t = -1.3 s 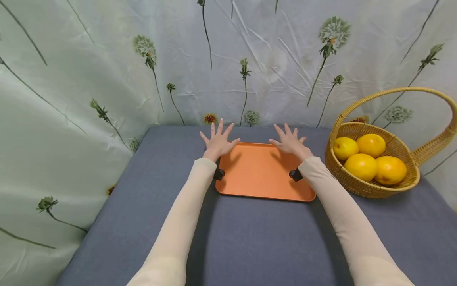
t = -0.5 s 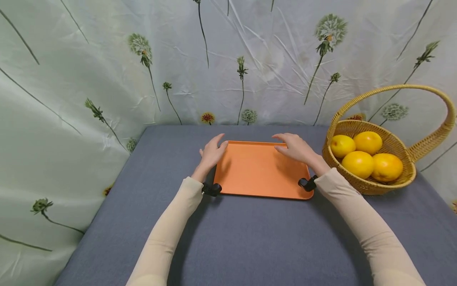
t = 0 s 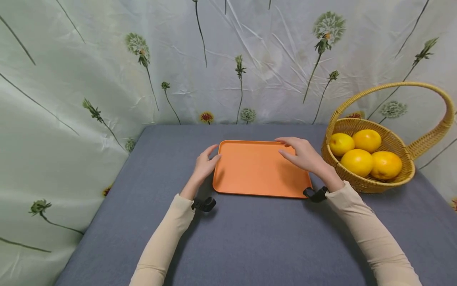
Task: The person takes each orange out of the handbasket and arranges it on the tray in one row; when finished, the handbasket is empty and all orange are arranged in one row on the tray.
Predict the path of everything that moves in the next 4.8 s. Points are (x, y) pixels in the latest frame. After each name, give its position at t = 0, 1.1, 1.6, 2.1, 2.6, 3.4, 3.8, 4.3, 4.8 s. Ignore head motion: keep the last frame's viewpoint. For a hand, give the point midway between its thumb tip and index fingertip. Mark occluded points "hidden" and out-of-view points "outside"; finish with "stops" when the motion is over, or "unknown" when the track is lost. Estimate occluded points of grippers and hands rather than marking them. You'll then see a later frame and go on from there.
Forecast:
yellow-orange citrus fruit: (357, 163) (357, 163) (357, 163) (357, 163) (357, 162) (354, 162) (353, 161) (356, 156) (357, 152)
left hand: (217, 149) (216, 165) (216, 170) stops
right hand: (277, 146) (327, 148) (362, 145) (357, 155) (353, 162) (353, 162) (351, 162) (355, 155) (359, 150)

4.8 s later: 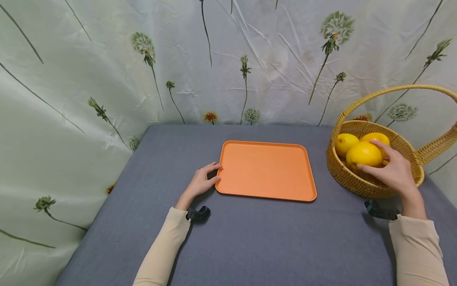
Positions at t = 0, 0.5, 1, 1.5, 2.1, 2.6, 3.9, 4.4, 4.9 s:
yellow-orange citrus fruit: (364, 156) (365, 152) (359, 149) (348, 150) (324, 153) (308, 149) (259, 147) (247, 149) (244, 147)
right hand: (366, 153) (366, 150) (361, 146) (352, 146) (327, 148) (310, 145) (255, 145) (242, 147) (241, 145)

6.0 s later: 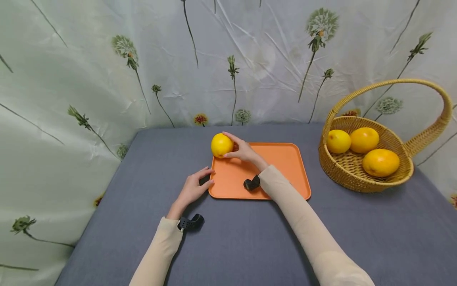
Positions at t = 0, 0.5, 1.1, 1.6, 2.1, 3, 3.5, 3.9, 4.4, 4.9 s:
right hand: (222, 144) (219, 145) (228, 145) (240, 146) (255, 144) (295, 141) (311, 139) (327, 137) (340, 130) (342, 127)

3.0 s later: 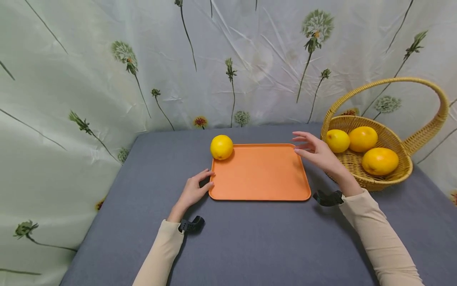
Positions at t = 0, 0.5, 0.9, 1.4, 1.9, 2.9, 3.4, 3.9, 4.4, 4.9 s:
right hand: (293, 141) (309, 139) (325, 137) (338, 130) (340, 127) (331, 142) (331, 144) (332, 143) (337, 143) (342, 141)

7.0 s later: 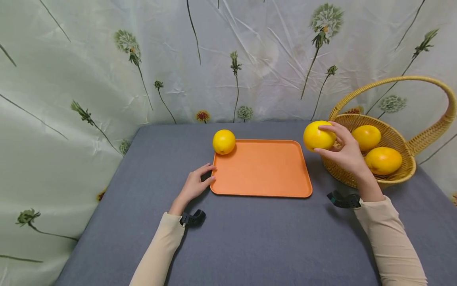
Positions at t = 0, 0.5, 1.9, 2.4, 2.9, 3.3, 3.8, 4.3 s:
yellow-orange citrus fruit: (319, 137) (303, 136) (276, 138) (267, 141) (261, 144) (257, 144) (252, 143) (247, 142)
right hand: (318, 139) (301, 138) (271, 140) (262, 144) (255, 145) (253, 141) unknown

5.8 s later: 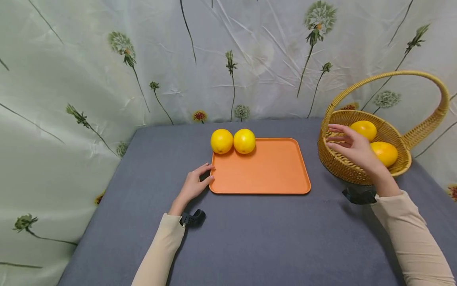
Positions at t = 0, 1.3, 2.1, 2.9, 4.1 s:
yellow-orange citrus fruit: (383, 154) (375, 155) (370, 155) (373, 148) (360, 140)
right hand: (327, 135) (374, 150) (366, 154) (372, 147) (360, 144)

